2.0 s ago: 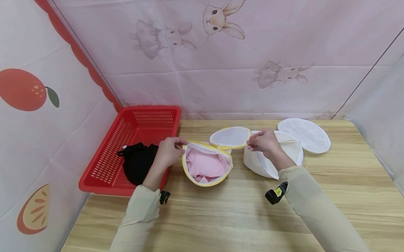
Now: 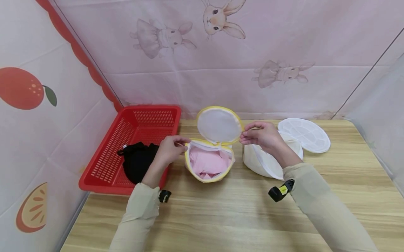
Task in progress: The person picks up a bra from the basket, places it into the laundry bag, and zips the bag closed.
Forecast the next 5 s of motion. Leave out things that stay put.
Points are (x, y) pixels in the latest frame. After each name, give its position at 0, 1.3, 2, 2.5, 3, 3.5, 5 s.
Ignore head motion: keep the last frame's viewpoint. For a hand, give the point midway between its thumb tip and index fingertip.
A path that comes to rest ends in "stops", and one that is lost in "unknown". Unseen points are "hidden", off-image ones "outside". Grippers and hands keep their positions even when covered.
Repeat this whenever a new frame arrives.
yellow-trimmed mesh laundry bag: (210, 156) (210, 159) (209, 161) (210, 164) (209, 167) stops
left hand: (186, 145) (188, 145) (187, 147) (188, 153) (190, 156) (192, 160) (210, 146)
right hand: (241, 132) (232, 161) (231, 164) (229, 160) (226, 160) (226, 164) (226, 159)

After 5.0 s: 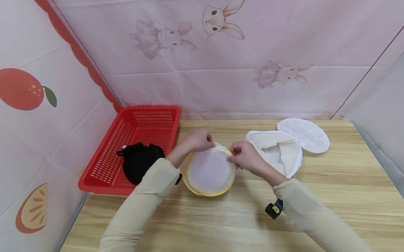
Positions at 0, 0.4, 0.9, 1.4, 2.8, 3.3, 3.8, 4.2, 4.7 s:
yellow-trimmed mesh laundry bag: (210, 169) (208, 168) (207, 166) (206, 167) (211, 172) (209, 163) (205, 163) (207, 166) (208, 166)
left hand: (209, 146) (205, 142) (204, 137) (200, 137) (210, 141) (188, 134) (196, 131) (207, 134) (205, 134)
right hand: (225, 159) (225, 159) (224, 159) (225, 162) (220, 151) (229, 153) (226, 156) (219, 152) (222, 152)

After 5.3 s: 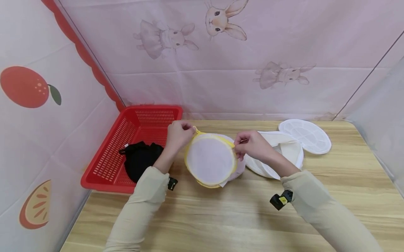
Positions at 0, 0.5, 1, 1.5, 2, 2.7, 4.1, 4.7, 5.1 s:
yellow-trimmed mesh laundry bag: (213, 160) (210, 153) (210, 156) (215, 161) (214, 157) (212, 152) (219, 158) (220, 154) (223, 151)
left hand: (192, 129) (190, 124) (201, 125) (211, 130) (204, 128) (189, 123) (211, 126) (212, 123) (204, 123)
right hand: (231, 149) (234, 150) (225, 144) (222, 145) (226, 142) (236, 147) (227, 140) (233, 136) (239, 134)

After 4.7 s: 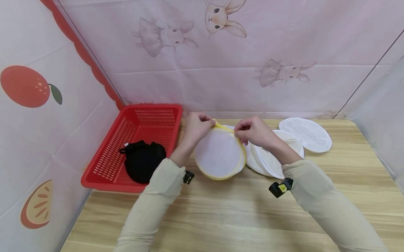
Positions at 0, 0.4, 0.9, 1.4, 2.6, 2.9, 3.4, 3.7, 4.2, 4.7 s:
yellow-trimmed mesh laundry bag: (220, 153) (223, 150) (217, 149) (220, 149) (225, 157) stops
left hand: (211, 122) (204, 121) (200, 119) (198, 120) (212, 128) (216, 131) (216, 131) (215, 131) (213, 131) (211, 131)

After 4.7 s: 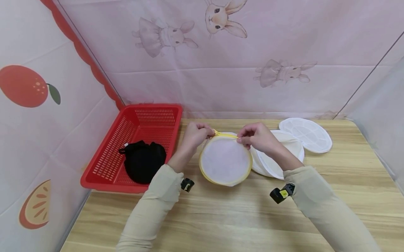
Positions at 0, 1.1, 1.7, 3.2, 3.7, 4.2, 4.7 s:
yellow-trimmed mesh laundry bag: (225, 159) (223, 158) (226, 154) (220, 142) (219, 144) stops
left hand: (211, 132) (203, 132) (204, 139) (197, 140) (196, 144) (197, 146) (197, 147)
right hand: (235, 141) (237, 142) (242, 138) (237, 150) (234, 152) stops

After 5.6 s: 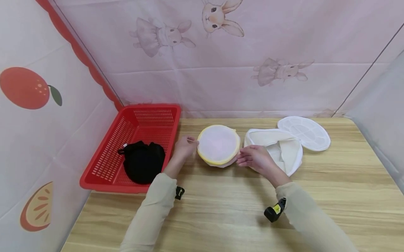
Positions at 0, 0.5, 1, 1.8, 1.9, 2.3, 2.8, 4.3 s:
black bra: (143, 162) (143, 162) (143, 162) (143, 162) (143, 162) (143, 162) (143, 162) (150, 157)
left hand: (193, 140) (181, 132) (161, 128) (137, 136) (134, 137) (130, 139) (138, 142) (144, 142)
right hand: (237, 151) (255, 149) (279, 144) (304, 154) (303, 156) (303, 159) (301, 159) (294, 160)

